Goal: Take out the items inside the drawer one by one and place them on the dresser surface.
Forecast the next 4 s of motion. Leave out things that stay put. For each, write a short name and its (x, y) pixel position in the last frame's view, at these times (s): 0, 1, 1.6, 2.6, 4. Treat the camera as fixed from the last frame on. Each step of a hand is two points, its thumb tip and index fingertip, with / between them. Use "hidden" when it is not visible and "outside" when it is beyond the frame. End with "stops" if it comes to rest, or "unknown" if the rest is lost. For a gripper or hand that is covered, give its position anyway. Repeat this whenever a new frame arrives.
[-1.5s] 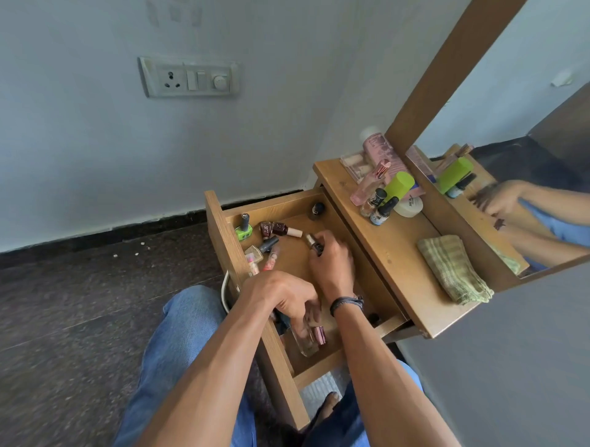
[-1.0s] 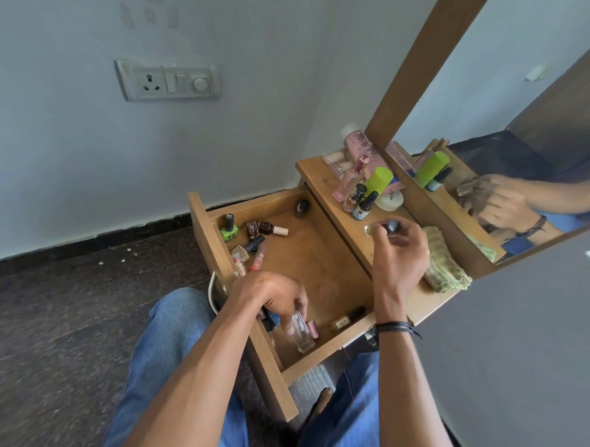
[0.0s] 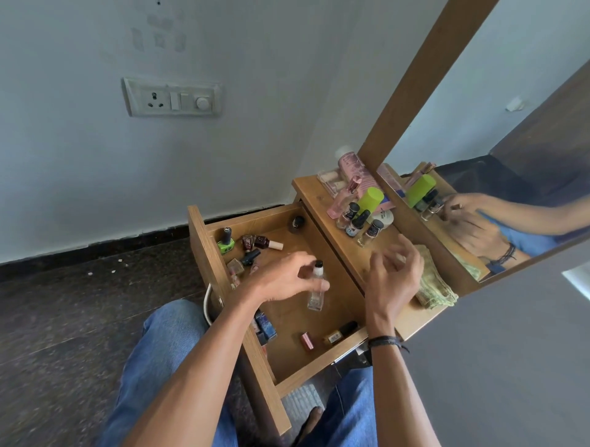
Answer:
clear glass perfume bottle: (316, 288) (382, 242) (378, 241) (374, 244) (374, 244)
metallic pink perfume cap: (306, 341) (306, 341) (306, 341) hidden (391, 217)
left hand: (332, 284)/(317, 267) (311, 248)/(312, 247) (310, 292)/(310, 281) (266, 339)/(280, 333) (271, 325)/(278, 328)
right hand: (375, 255)/(395, 238) (368, 252)/(385, 249) (357, 244)/(374, 251) (291, 334)/(300, 324) (385, 223)/(399, 205)

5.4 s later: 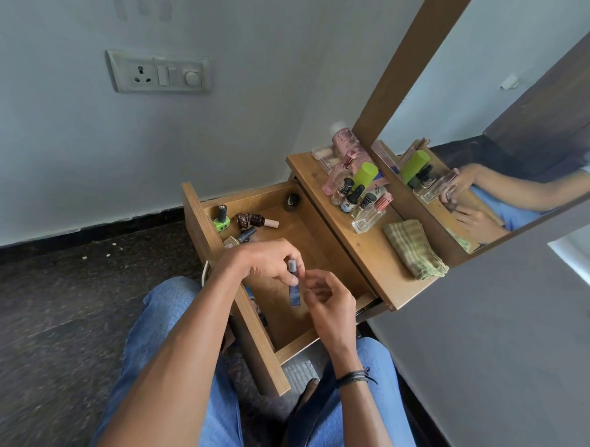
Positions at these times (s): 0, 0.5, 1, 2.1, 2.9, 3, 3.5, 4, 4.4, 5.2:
small blue spray bottle: (294, 285) (306, 270) (350, 246) (377, 227) stops
lip balm with blue cap: (251, 296) (251, 296) (252, 296) (284, 310) (299, 259) (303, 249) (315, 218) (328, 223) (324, 222) (324, 158)
amber bottle with black cap: (333, 307) (333, 307) (333, 307) hidden hidden hidden (327, 289) (361, 264) (399, 251) (383, 235)
left hand: (296, 281)/(303, 275) (309, 270)/(312, 252) (255, 293)/(264, 289) (280, 312)/(281, 304) (300, 268)/(302, 254) (306, 257)/(306, 242) (314, 226)/(305, 201) (320, 218)/(315, 196) (322, 219)/(313, 194) (318, 167)/(318, 135)
right hand: (306, 291)/(303, 276) (300, 284)/(311, 269) (335, 257)/(345, 252) (335, 277)/(332, 272) (323, 310)/(322, 294) (316, 307)/(322, 291) (307, 292)/(317, 276) (368, 269)/(367, 244) (387, 255)/(420, 237) (365, 242)/(397, 222)

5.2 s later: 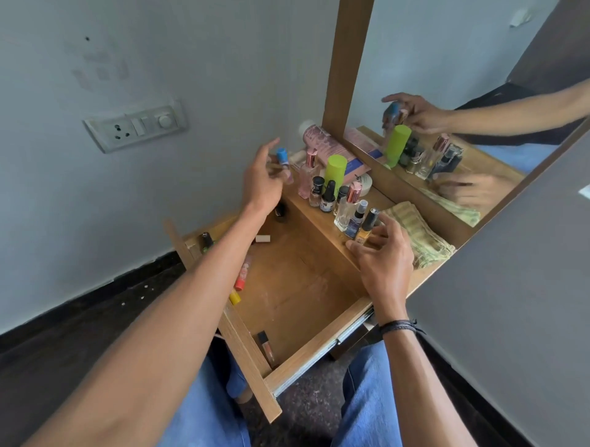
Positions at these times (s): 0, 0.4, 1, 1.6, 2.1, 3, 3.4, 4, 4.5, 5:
lip balm with blue cap: (284, 164) (300, 167) (301, 168) (281, 158) (288, 168) hidden hidden hidden hidden hidden
dark nail polish with pale cap: (261, 239) (261, 239) (261, 239) (261, 239) (261, 239) (261, 239) (263, 239) (263, 231) (274, 165) (295, 168)
left hand: (285, 174)/(277, 142) (296, 183)/(297, 161) (285, 176)/(285, 154) (286, 164)/(285, 149) (287, 178)/(292, 163) (268, 187)/(279, 152) (251, 247)/(259, 227) (257, 232)/(257, 224) (272, 165)/(277, 156) (293, 169)/(297, 158)

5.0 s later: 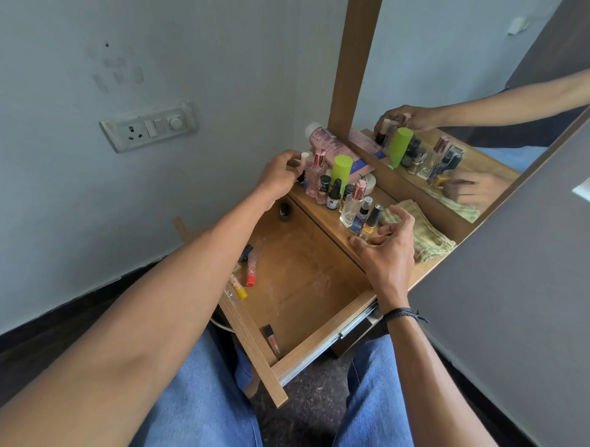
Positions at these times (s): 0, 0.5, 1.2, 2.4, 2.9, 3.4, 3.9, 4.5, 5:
black nail polish bottle: (285, 211) (285, 211) (286, 213) (294, 164) stops
pink lip balm with red cap: (251, 269) (251, 269) (251, 269) (251, 269) (251, 269) (250, 291) (266, 275) (293, 247) (354, 258)
beige nail polish with dark cap: (243, 257) (243, 257) (243, 257) (243, 257) hidden hidden hidden (290, 263) (338, 280)
left hand: (300, 168)/(305, 159) (265, 216)/(270, 205) (284, 219)/(284, 210) (271, 179)/(278, 153) (253, 258)/(255, 243) (257, 273)/(258, 260) (261, 264)/(267, 254) (298, 237)/(296, 222) (357, 256)/(357, 235)
right hand: (352, 237)/(390, 209) (352, 236)/(388, 210) (353, 236)/(387, 209) (350, 235)/(387, 209) (352, 237)/(388, 211) (352, 238)/(387, 212) (351, 238)/(387, 212) (355, 247)/(369, 232) (342, 278)/(347, 257)

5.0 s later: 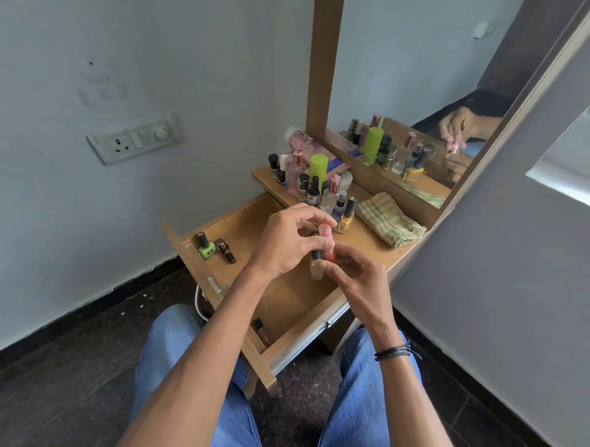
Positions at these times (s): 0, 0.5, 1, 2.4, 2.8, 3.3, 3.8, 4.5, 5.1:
pink lip balm with red cap: (326, 241) (370, 216) (362, 221) (358, 218) stops
beige nail polish with dark cap: (316, 265) (305, 210) (313, 203) stops
lip balm with yellow cap: (233, 293) (233, 293) (233, 293) (233, 293) (241, 289) (251, 284) (260, 278) (288, 244) (306, 228)
peach lip gloss with black cap: (261, 332) (261, 332) (261, 332) (261, 332) (261, 332) (279, 304) (299, 273) (374, 237) (359, 233)
left hand: (333, 243)/(332, 224) (315, 192)/(309, 173) (318, 188)/(309, 174) (258, 243)/(260, 237) (254, 284)/(259, 273) (241, 293)/(242, 289) (265, 281)/(260, 274) (285, 246)/(284, 242) (308, 240)/(306, 228)
right hand: (321, 264)/(325, 245) (362, 228)/(367, 217) (354, 233)/(360, 224) (347, 230)/(360, 222) (309, 265)/(305, 261) (265, 319)/(265, 314) (301, 270)/(302, 259) (374, 238)/(386, 222) (360, 238)/(365, 231)

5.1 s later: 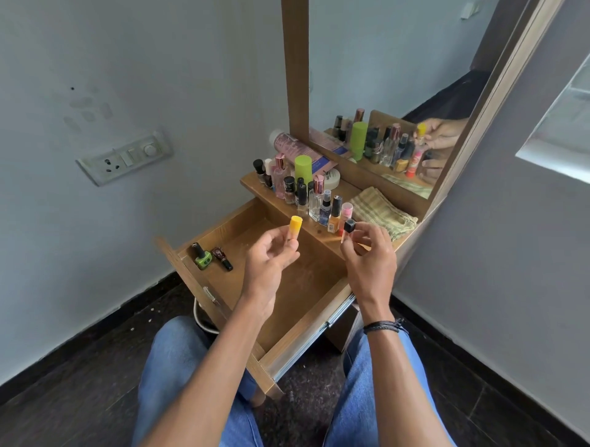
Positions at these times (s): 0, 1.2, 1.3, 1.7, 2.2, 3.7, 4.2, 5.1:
lip balm with yellow cap: (292, 231) (325, 215) stops
green nail polish bottle: (202, 257) (202, 257) (202, 257) (202, 257) hidden hidden hidden (285, 270)
dark glitter nail polish bottle: (221, 258) (221, 258) (221, 258) (221, 258) (221, 258) (234, 256) (234, 254) (298, 260)
left hand: (296, 243)/(293, 231) (331, 226)/(321, 204) (331, 228)/(320, 205) (319, 244)/(304, 218) (227, 263)/(215, 242) (224, 263)/(225, 247) (230, 261)/(232, 247) (294, 258)/(301, 255)
right hand: (349, 236)/(353, 228) (345, 235)/(353, 227) (345, 234)/(352, 226) (344, 241)/(359, 218) (289, 278)/(284, 263) (275, 293)/(273, 276) (275, 294)/(274, 279) (299, 269)/(299, 258)

